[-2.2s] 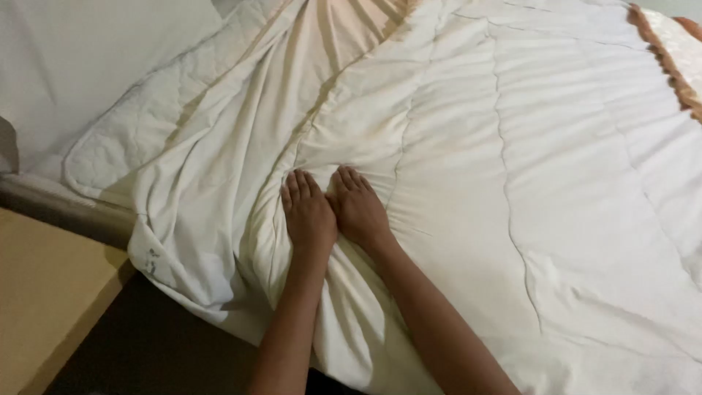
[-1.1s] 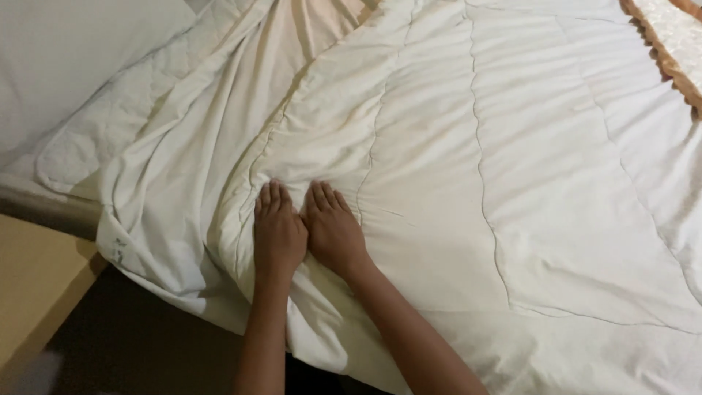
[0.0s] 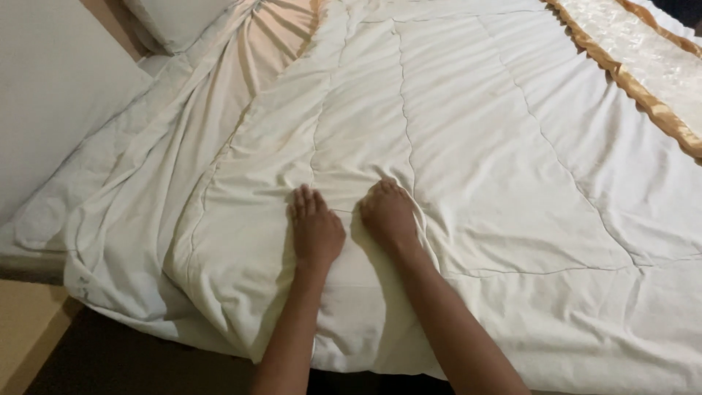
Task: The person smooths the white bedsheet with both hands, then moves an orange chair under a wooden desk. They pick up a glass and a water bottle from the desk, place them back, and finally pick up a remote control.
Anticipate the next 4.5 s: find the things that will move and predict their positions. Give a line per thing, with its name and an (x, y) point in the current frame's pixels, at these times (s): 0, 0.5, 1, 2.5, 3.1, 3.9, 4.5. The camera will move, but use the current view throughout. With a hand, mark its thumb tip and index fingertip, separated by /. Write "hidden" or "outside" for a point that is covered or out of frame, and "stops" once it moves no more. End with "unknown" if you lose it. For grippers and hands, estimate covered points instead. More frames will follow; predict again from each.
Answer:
left hand: (333, 211)/(312, 189) (343, 201)/(331, 182) (344, 202)/(331, 182) (350, 205)/(335, 185) (453, 209)/(440, 184) (444, 206)/(436, 184) (350, 202)/(338, 180)
right hand: (363, 205)/(371, 202) (369, 196)/(380, 181) (362, 199)/(379, 181) (365, 207)/(379, 186) (464, 201)/(471, 187) (453, 201)/(467, 183) (361, 206)/(369, 187)

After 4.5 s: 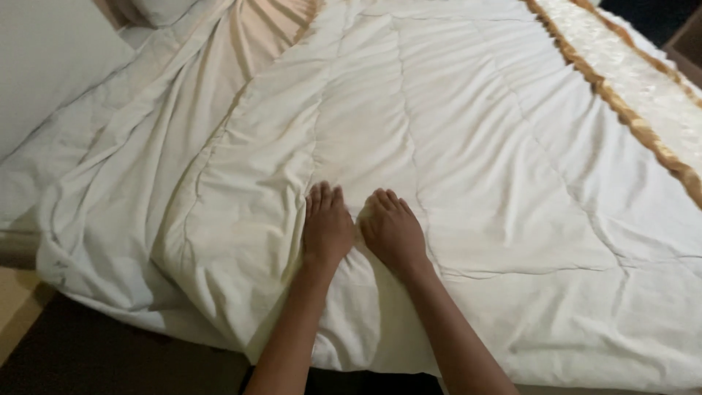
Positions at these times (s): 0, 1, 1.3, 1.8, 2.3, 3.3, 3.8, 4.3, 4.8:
left hand: (350, 212)/(337, 187) (340, 205)/(329, 181) (340, 198)/(327, 171) (335, 202)/(326, 181) (336, 193)/(326, 173) (336, 195)/(324, 173) (299, 228)/(279, 203) (263, 215)/(241, 195) (272, 214)/(250, 192)
right hand: (365, 219)/(373, 197) (349, 209)/(364, 187) (347, 200)/(360, 178) (344, 207)/(360, 185) (347, 198)/(358, 179) (347, 198)/(355, 180) (320, 217)/(327, 196) (268, 217)/(274, 186) (283, 213)/(286, 188)

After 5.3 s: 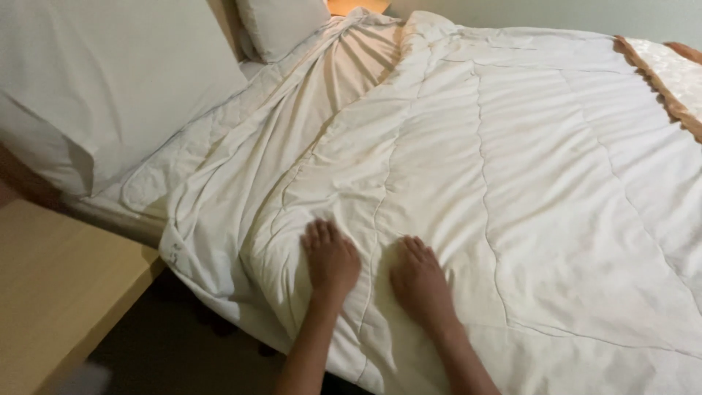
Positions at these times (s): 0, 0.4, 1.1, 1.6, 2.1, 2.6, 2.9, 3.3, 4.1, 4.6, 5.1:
left hand: (347, 241)/(326, 218) (409, 239)/(396, 211) (407, 234)/(398, 212) (406, 232)/(398, 211) (410, 232)/(401, 211) (411, 231)/(402, 208) (414, 236)/(402, 212) (466, 249)/(447, 221) (495, 247)/(486, 223) (503, 251)/(488, 223) (514, 257)/(496, 225)
right hand: (394, 269)/(402, 244) (442, 248)/(453, 228) (441, 230)/(450, 216) (442, 231)/(449, 216) (444, 231)/(453, 217) (442, 232)/(453, 217) (449, 248)/(461, 231) (524, 252)/(533, 249) (542, 248)/(555, 238) (540, 253)/(554, 241) (546, 251)/(563, 242)

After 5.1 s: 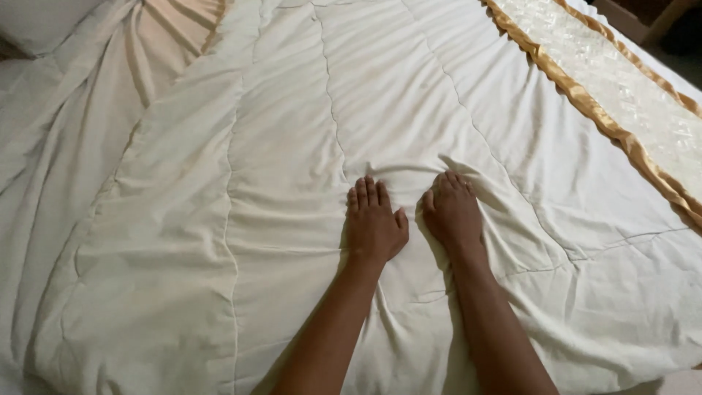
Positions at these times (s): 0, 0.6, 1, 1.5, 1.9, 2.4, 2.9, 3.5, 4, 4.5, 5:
left hand: (402, 210)/(377, 180) (400, 205)/(387, 184) (396, 203)/(389, 185) (397, 206)/(392, 189) (394, 203)/(390, 186) (391, 202)/(388, 185) (394, 200)/(391, 183) (392, 200)/(389, 184) (392, 200)/(389, 183) (388, 191)/(383, 174) (381, 191)/(378, 174)
right hand: (430, 191)/(443, 176) (436, 195)/(446, 179) (434, 200)/(445, 183) (438, 205)/(448, 187) (435, 203)/(445, 185) (433, 200)/(441, 183) (434, 197)/(443, 180) (433, 197)/(442, 179) (433, 197)/(441, 180) (427, 187)/(435, 172) (421, 186)/(431, 170)

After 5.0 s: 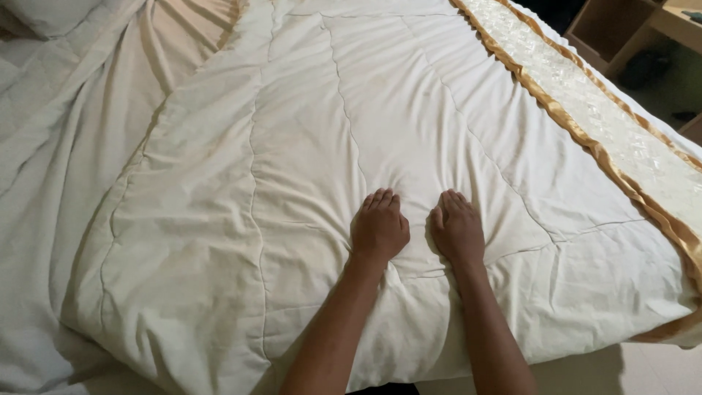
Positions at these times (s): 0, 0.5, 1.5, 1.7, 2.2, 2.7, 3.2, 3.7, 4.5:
left hand: (399, 212)/(394, 195) (398, 216)/(394, 199) (398, 217)/(393, 201) (397, 218)/(393, 202) (404, 218)/(390, 195) (404, 219)/(390, 195) (404, 217)/(393, 196) (358, 229)/(340, 204) (259, 202)/(242, 178)
right hand: (437, 208)/(445, 192) (438, 212)/(446, 196) (439, 213)/(446, 197) (438, 214)/(447, 199) (433, 213)/(444, 198) (435, 212)/(444, 196) (435, 213)/(447, 196) (388, 220)/(399, 200) (275, 200)/(281, 180)

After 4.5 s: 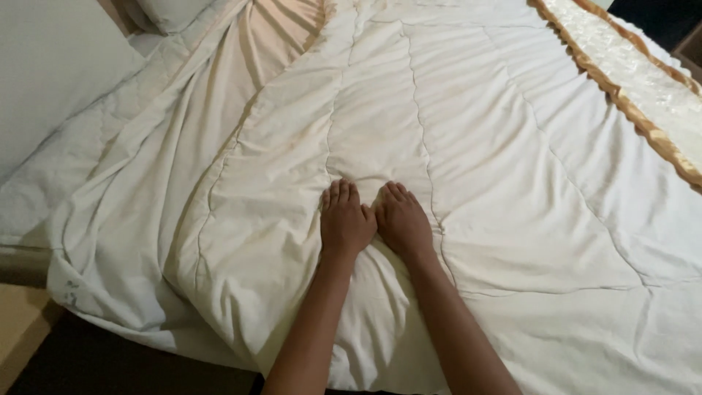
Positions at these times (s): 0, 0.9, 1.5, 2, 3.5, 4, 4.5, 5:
left hand: (365, 206)/(350, 183) (362, 204)/(352, 183) (363, 200)/(346, 178) (354, 179)/(334, 154) (349, 182)/(332, 162) (334, 227)/(309, 200) (260, 208)/(231, 186) (267, 204)/(247, 181)
right hand: (380, 206)/(386, 188) (378, 204)/(383, 189) (370, 201)/(381, 180) (366, 171)/(377, 153) (365, 178)/(372, 162) (363, 214)/(368, 192) (270, 208)/(276, 179) (287, 204)/(293, 178)

